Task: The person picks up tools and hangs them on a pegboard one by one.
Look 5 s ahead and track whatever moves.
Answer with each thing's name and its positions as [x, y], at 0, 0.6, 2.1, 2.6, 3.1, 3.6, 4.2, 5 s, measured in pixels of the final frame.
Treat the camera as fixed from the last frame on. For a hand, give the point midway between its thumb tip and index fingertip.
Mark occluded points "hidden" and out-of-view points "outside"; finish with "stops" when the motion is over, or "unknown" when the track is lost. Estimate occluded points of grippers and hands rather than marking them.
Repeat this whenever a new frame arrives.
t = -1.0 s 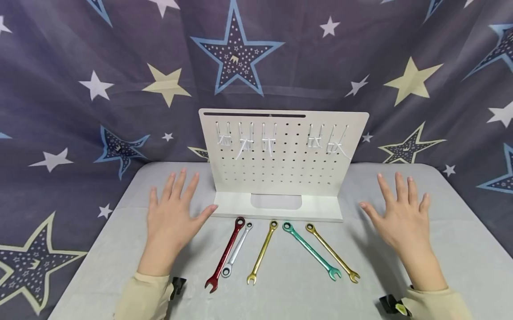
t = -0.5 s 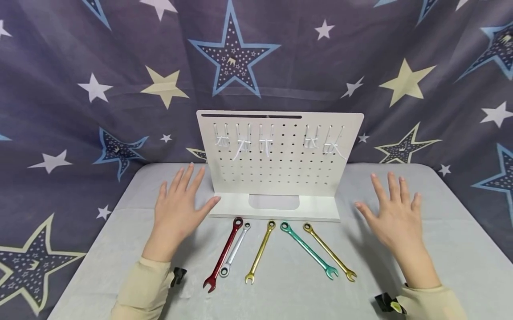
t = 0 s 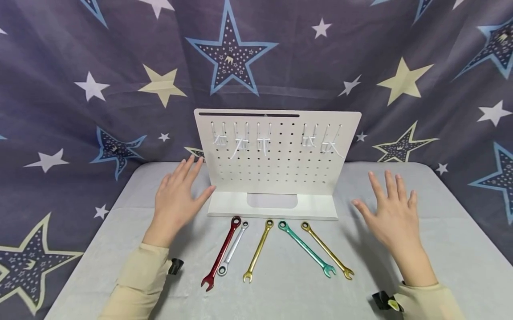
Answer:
left hand: [204, 172] [198, 162] [207, 158] stops

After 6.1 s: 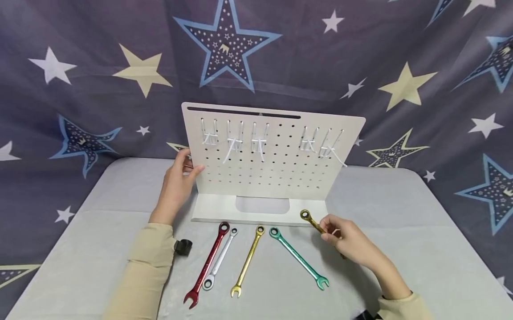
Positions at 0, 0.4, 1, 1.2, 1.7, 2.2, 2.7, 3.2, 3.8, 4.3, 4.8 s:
gold ratchet wrench: [325, 235] [320, 223] [320, 215] [325, 214] [333, 202] [345, 193] [344, 189] [341, 185] [333, 178] [329, 174] [329, 171]
right hand: [316, 233] [311, 224] [312, 215] [317, 213] [325, 202] [336, 193] [336, 189] [332, 184] [325, 176] [321, 170] [322, 170]

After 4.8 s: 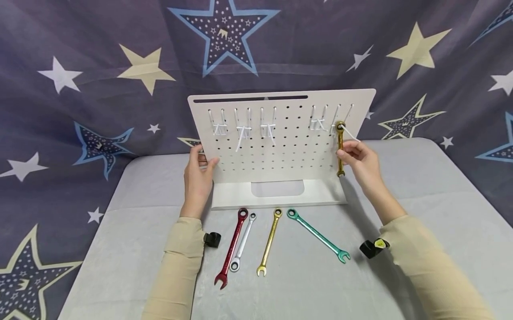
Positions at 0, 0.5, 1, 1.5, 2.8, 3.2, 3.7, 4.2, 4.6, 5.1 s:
right hand: [333, 150] [332, 154] [338, 163] [325, 184] [307, 230] [306, 231] [313, 233] [312, 236] [312, 236] [312, 228]

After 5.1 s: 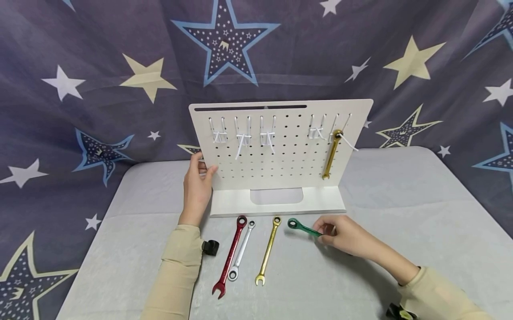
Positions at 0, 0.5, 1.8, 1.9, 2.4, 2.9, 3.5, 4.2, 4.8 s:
green ratchet wrench: [321, 236] [320, 228] [316, 193] [315, 191] [322, 181] [328, 173] [325, 166] [321, 161] [317, 157]
right hand: [312, 236] [310, 226] [308, 192] [308, 190] [314, 179] [319, 171] [316, 163] [312, 158] [311, 156]

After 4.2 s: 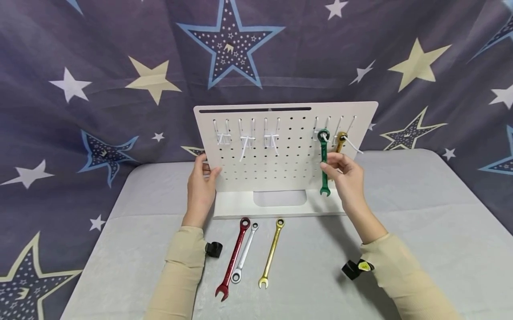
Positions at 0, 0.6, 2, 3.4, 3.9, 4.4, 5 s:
green ratchet wrench: [325, 164] [321, 159] [315, 156] stops
left hand: [211, 161] [211, 161] [211, 162] [210, 162] [206, 161] [202, 170] [214, 193]
right hand: [316, 160] [315, 158] [345, 155] [345, 150] [342, 153] stops

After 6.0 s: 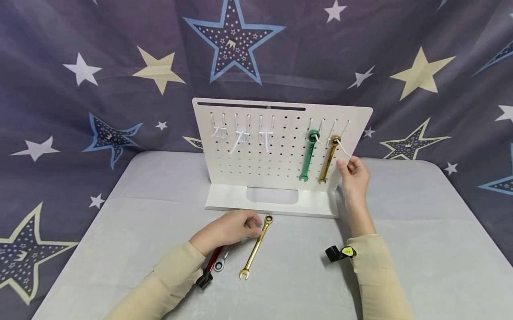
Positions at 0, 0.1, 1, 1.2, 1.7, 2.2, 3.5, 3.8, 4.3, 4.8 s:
gold ratchet wrench: [256, 247] [256, 247] [257, 246] [256, 243] [252, 237] [255, 222] [260, 181] [260, 178] [262, 173] [264, 169]
left hand: [256, 227] [257, 229] [257, 233] [255, 237] [255, 232] [264, 214] [261, 174] [260, 171] [262, 166] [264, 160]

